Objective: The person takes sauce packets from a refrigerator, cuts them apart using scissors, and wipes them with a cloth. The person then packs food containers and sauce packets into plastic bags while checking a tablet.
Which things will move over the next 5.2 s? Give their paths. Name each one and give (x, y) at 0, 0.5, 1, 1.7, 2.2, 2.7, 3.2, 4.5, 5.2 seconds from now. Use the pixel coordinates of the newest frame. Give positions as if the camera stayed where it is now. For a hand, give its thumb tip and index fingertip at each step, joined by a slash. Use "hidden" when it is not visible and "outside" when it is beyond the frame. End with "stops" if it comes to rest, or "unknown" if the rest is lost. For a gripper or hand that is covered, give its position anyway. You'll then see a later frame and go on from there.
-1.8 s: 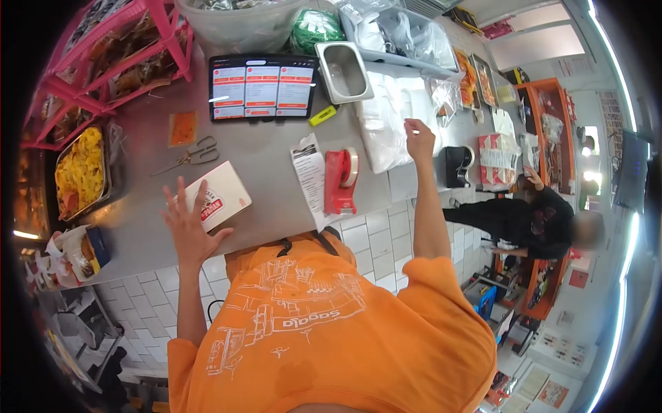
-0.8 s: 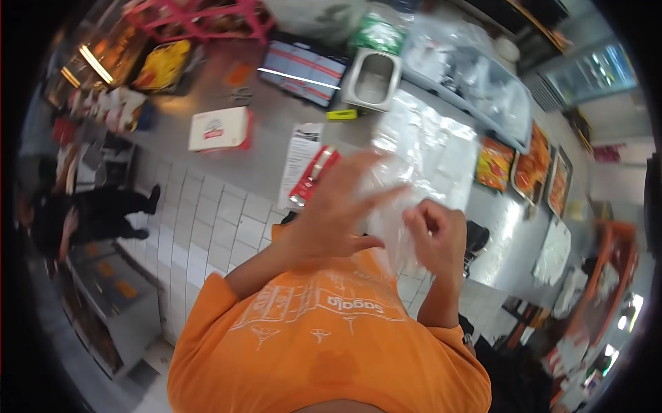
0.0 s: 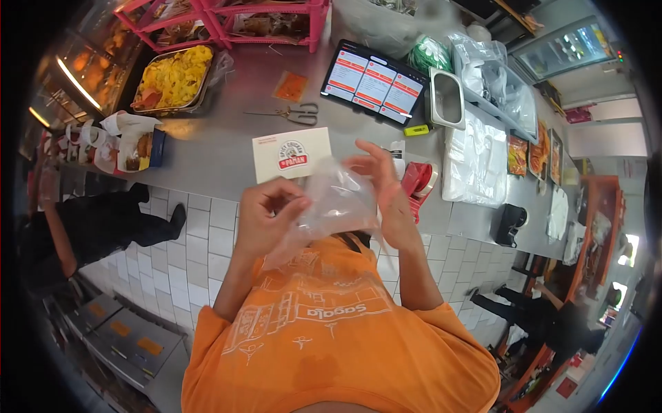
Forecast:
cream and red food box: (292, 155) (292, 155) (292, 155) (292, 155) (286, 157) (283, 170) (329, 84) (305, 188) (305, 188)
clear plastic bag: (329, 206) (246, 178) (205, 162) (235, 151) (182, 231) (292, 97) (280, 112) (338, 151) (319, 177)
left hand: (317, 215)/(311, 195) (228, 184)/(235, 182) (244, 183)/(221, 194) (161, 182)/(136, 161) (169, 196)/(170, 177) (240, 142)/(273, 110) (207, 173)/(217, 137) (210, 164)/(210, 161) (216, 150)/(202, 125)
right hand: (360, 183)/(357, 167) (283, 187)/(294, 160) (240, 185)/(241, 170) (346, 110)/(356, 93) (280, 192)/(263, 145) (276, 175)/(260, 146) (365, 89)/(330, 72) (460, 63)/(460, 71) (418, 133)/(399, 131)

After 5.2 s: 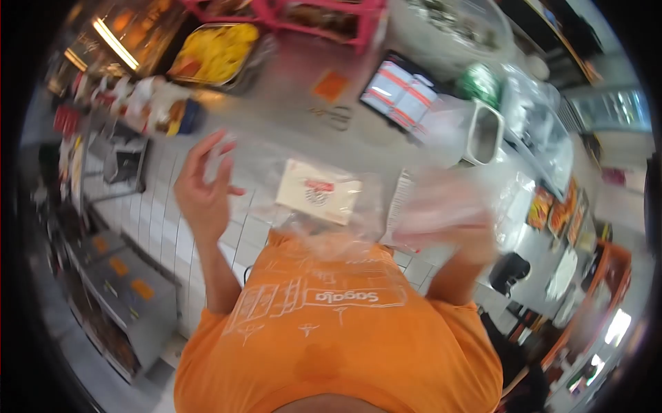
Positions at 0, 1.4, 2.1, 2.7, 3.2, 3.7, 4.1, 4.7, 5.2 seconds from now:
cream and red food box: (319, 192) (316, 188) (292, 165) (303, 161) (322, 186) (322, 185) (321, 183) (327, 171) (320, 176)
clear plastic bag: (323, 206) (266, 191) (241, 145) (268, 145) (300, 175) (307, 173) (304, 175) (308, 178) (309, 156)
left hand: (231, 158)/(221, 132) (291, 182)/(279, 154) (273, 154)/(281, 134) (280, 143)/(296, 136) (314, 185)/(321, 180) (316, 179)/(314, 154) (304, 167)/(310, 161) (316, 183)/(319, 171) (317, 153)/(308, 139)
right hand: (430, 189)/(414, 178) (258, 203)/(246, 187) (273, 212)/(293, 157) (303, 193)/(301, 151) (476, 136)/(478, 137) (478, 138)/(484, 140) (480, 135)/(480, 134) (382, 161)/(379, 159) (318, 181)/(321, 175)

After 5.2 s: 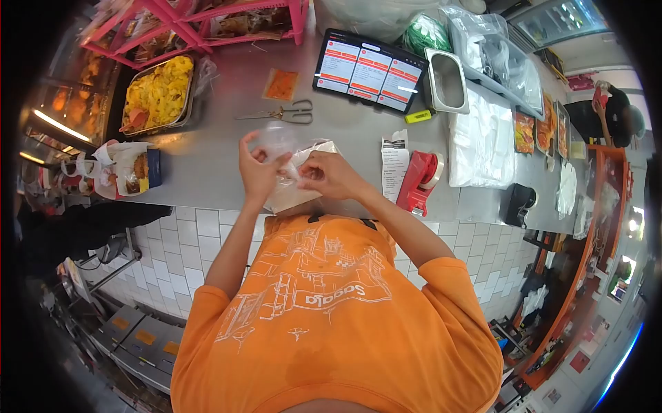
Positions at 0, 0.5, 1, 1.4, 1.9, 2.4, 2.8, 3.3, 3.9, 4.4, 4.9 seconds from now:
cream and red food box: (302, 176) (302, 175) (305, 174) (307, 174) (312, 173) (311, 170) (308, 183) (324, 183) stops
printed paper receipt: (394, 167) (394, 167) (394, 167) (394, 167) (394, 167) (394, 167) (394, 167) (394, 167) (394, 167) (396, 174) (306, 216)
left hand: (291, 154)/(278, 143) (299, 185)/(305, 182) (301, 179)/(298, 173) (301, 180)/(298, 175) (301, 180)/(299, 176) (301, 181)/(299, 177) (356, 226)/(366, 217) (397, 211)/(400, 184) (424, 220)/(420, 221) (385, 154)/(379, 159) (281, 213)/(275, 217)
right hand: (302, 181)/(303, 174) (303, 178)/(306, 173) (309, 171)/(311, 168) (309, 171)/(310, 166) (308, 179)/(309, 171) (308, 176)/(312, 174) (422, 204)/(445, 203) (434, 205)/(438, 204) (411, 246)/(408, 249) (405, 150)/(417, 146) (316, 204)/(330, 200)

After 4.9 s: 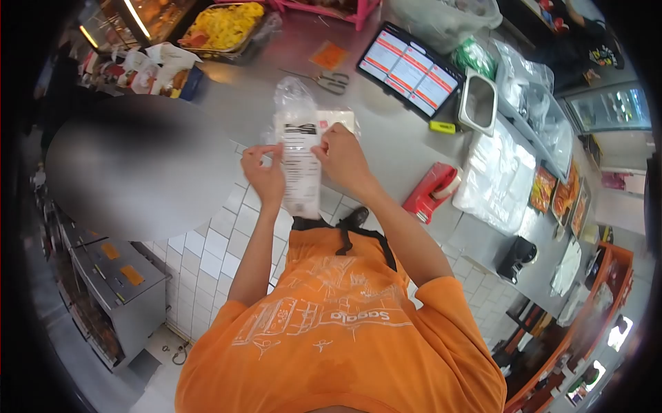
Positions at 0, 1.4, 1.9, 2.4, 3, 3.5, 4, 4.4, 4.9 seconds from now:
red tape dispenser: (431, 192) (431, 192) (431, 192) (431, 192) (401, 173) stops
printed paper receipt: hidden (155, 53) (149, 53) (332, 137) (374, 151) stops
orange Mang Katsu food box: (178, 78) (178, 78) (174, 80) (177, 80) (177, 80) (177, 80) (184, 82) (246, 111) (254, 117)
left hand: (280, 150)/(273, 151) (171, 150)/(173, 147) (146, 55)/(139, 51) (328, 145)/(343, 116) (362, 171)/(384, 115) (155, 121)/(159, 120) (160, 98)/(159, 96) (215, 111)/(223, 102) (217, 118)/(228, 113)
right hand: (315, 152)/(329, 154) (530, 248)/(536, 243) (180, 89)/(197, 77) (392, 207)/(417, 220) (372, 181)/(399, 189) (206, 115)/(218, 103) (199, 98)/(208, 94) (266, 121)/(269, 133) (277, 128)/(280, 138)

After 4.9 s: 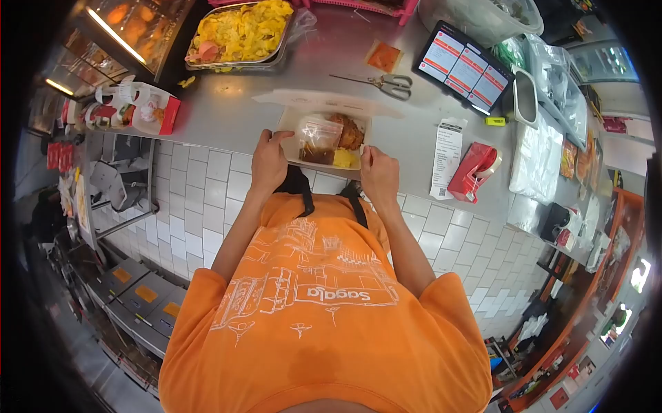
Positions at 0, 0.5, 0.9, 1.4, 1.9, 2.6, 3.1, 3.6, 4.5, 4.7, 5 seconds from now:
clear packet of brown sauce: (318, 140) (322, 151) (329, 158) (300, 114) (304, 113) (304, 113) (304, 113) hidden hidden hidden hidden
left hand: (280, 145)/(291, 137) (297, 146)/(297, 126) (296, 141)/(298, 124) (298, 140)/(300, 129) (428, 180)/(439, 148) (430, 185)/(442, 145) (272, 102)/(263, 85) (280, 143)/(287, 107) (308, 155)/(297, 109) (315, 168)/(333, 133) (304, 154)/(335, 136)
right hand: (364, 149)/(365, 159) (322, 149)/(329, 140) (326, 150)/(328, 139) (333, 130)/(333, 118) (443, 182)/(464, 178) (462, 185)/(492, 191) (393, 125)/(413, 106) (344, 151)/(369, 122) (328, 172)/(355, 127) (331, 169)/(344, 130) (345, 170)/(347, 139)

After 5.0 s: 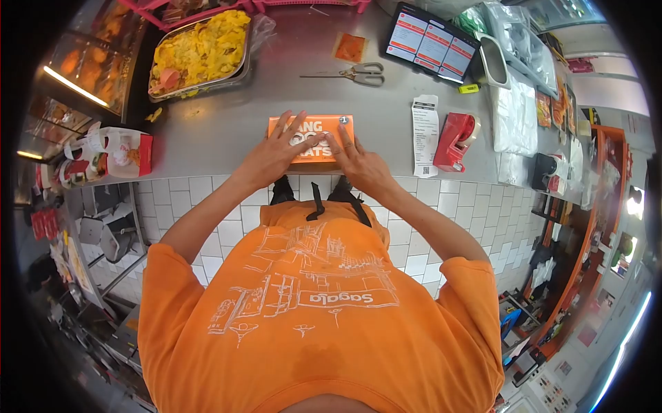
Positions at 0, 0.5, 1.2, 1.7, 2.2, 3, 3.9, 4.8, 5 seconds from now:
orange Mang Katsu food box: (311, 138) (348, 122) (349, 118) (353, 117) (346, 122) stops
clear plastic bag: hidden hidden hidden hidden hidden hidden (482, 186) (303, 197) (249, 192)
left hand: (294, 161)/(322, 137) (349, 148)/(357, 116) (356, 145)/(359, 108) (354, 129)/(359, 108) (304, 238)/(293, 233) (308, 263)/(308, 259) (441, 230)/(438, 193) (243, 206)/(240, 205) (259, 202)/(250, 206)
right hand: (338, 168)/(333, 137) (467, 150)/(460, 154) (355, 146)/(363, 153) (513, 137)/(508, 136) (490, 121)/(494, 111) (547, 83)/(552, 76) (545, 160)/(535, 153) (385, 159)/(390, 151) (281, 223)/(288, 206)

